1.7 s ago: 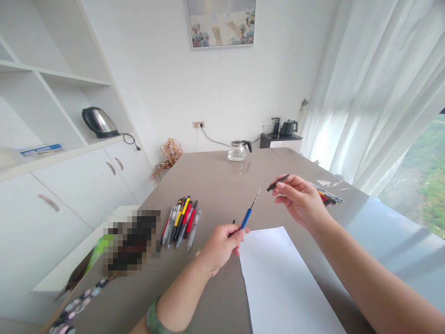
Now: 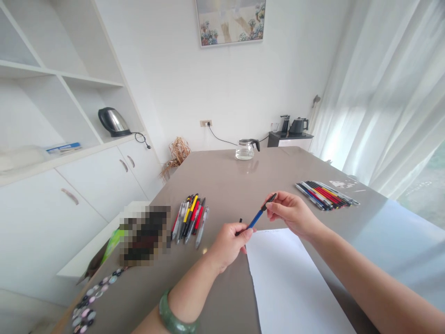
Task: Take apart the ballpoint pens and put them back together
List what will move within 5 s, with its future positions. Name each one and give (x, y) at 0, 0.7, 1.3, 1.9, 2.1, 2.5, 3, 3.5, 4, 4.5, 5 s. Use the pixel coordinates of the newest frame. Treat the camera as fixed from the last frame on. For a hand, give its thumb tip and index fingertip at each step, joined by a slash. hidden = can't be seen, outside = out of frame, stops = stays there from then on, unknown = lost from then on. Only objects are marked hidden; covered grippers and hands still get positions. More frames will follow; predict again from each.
black pen grip section: (269, 201) (266, 201) (265, 203) (263, 205) (263, 207) (262, 207) (260, 208) (258, 210) stops
left hand: (254, 230)/(259, 233) (251, 229)/(256, 235) (242, 218)/(249, 232) (251, 224)/(249, 233) (243, 218)/(248, 234) (248, 223)/(244, 230) (247, 220)/(246, 231) (245, 219)/(247, 232) (246, 219)/(248, 232) (246, 220)/(250, 232) (247, 221)/(252, 235)
right hand: (269, 206)/(267, 203) (271, 198)/(262, 196) (268, 199)/(262, 201) (267, 202)/(262, 206) (267, 202)/(262, 208) (266, 204)/(261, 208) (264, 205)/(260, 211) stops

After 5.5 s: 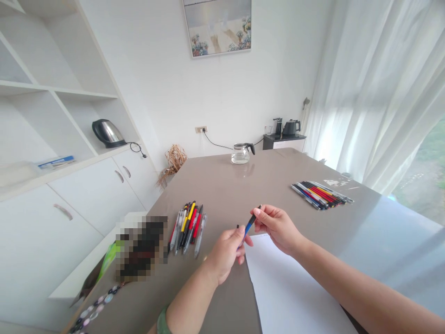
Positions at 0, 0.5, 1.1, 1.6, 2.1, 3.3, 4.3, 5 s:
blue and black ballpoint pen: (249, 225) (252, 224) (252, 225) (250, 224) (251, 227) (224, 218) stops
black pen grip section: (254, 215) (256, 215) (256, 217) (254, 217) (255, 218) (206, 214) stops
left hand: (243, 226)/(250, 243) (247, 227)/(255, 240) (250, 230)/(250, 245) (248, 229)/(248, 243) (251, 231)/(249, 246) (223, 214)/(226, 216) stops
right hand: (257, 211)/(259, 221) (260, 210)/(260, 220) (261, 209)/(261, 217) (261, 209)/(260, 215) (260, 210)/(258, 216) (252, 219)/(247, 218) (250, 225)/(252, 222) (250, 225)/(252, 223)

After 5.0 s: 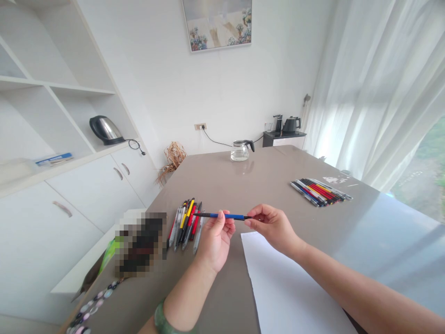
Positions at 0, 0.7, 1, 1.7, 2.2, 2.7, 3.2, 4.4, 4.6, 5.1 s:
blue and black ballpoint pen: (222, 216) (225, 218) (226, 219) (281, 197) (305, 198) (304, 198) (304, 198) (299, 213) (301, 216) (296, 215)
black pen grip section: (203, 214) (206, 214) (206, 215) (270, 208) (293, 210) (292, 210) (292, 209) (276, 215) (281, 220) (281, 222)
left hand: (223, 212)/(226, 212) (225, 215)/(230, 216) (227, 216)/(231, 216) (278, 276)/(280, 264) (284, 301)/(285, 275) (284, 304)/(284, 276) (284, 304)/(285, 276) (282, 301)/(281, 259) (283, 300)/(281, 259) (279, 301)/(281, 260)
right hand: (248, 222)/(250, 220) (247, 231)/(251, 224) (247, 229)/(251, 223) (299, 175)/(295, 180) (319, 177)/(314, 177) (321, 177)/(314, 180) (319, 179)/(317, 183) (281, 213)/(275, 215) (279, 219)/(276, 224) (280, 222)/(277, 227)

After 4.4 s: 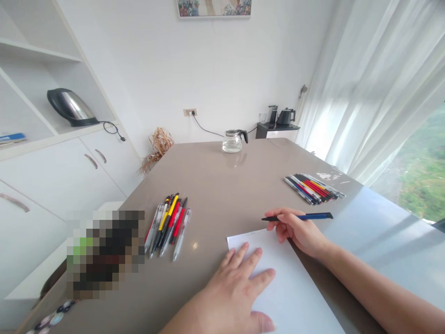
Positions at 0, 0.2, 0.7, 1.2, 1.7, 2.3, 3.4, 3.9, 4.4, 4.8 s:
blue and black ballpoint pen: (299, 217) (303, 218) (296, 219) (298, 221) (302, 223) (336, 207) (360, 212) (345, 197) (306, 193) (302, 191)
black pen grip section: (271, 219) (278, 224) (278, 226) (279, 227) (281, 228) (306, 217) (306, 220) (305, 198) (290, 184) (291, 183)
right hand: (277, 217)/(271, 218) (274, 223)/(271, 228) (275, 226)/(272, 231) (276, 226)/(274, 232) (276, 225)/(276, 232) (308, 194)/(292, 192) (372, 186)/(337, 208) (327, 185)/(324, 188) (303, 197)/(298, 192) (302, 200)/(304, 203)

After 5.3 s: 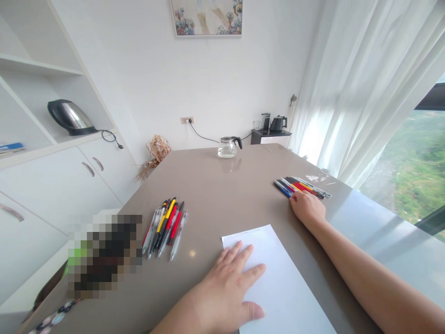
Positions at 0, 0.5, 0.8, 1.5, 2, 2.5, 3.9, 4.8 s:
clear ballpoint pen: (179, 237) (179, 237) (181, 226) (232, 229) (243, 225) (241, 227) stops
left hand: (260, 318)/(266, 268) (251, 290)/(255, 255) (190, 222)/(184, 224) (220, 235)/(221, 238) (225, 230)/(226, 224) (222, 228)/(222, 237) (220, 226)/(217, 244) (222, 227)/(221, 221)
right hand: (292, 197)/(294, 200) (261, 236)/(266, 243) (259, 241)/(264, 245) (260, 233)/(255, 220) (267, 219)/(261, 226) (265, 228)/(258, 232) stops

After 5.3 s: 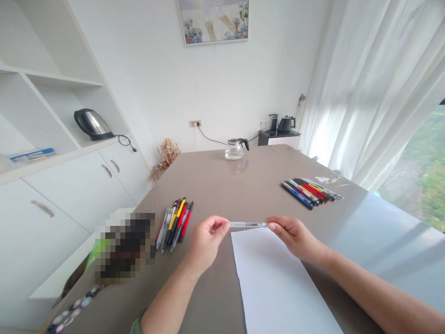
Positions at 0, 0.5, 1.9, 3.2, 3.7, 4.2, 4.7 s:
left hand: (228, 225)/(228, 225) (229, 225)/(228, 219) (227, 223)/(227, 223) (228, 223)/(228, 225) (228, 224)/(229, 224) (231, 226)/(230, 226) (220, 218)/(223, 223)

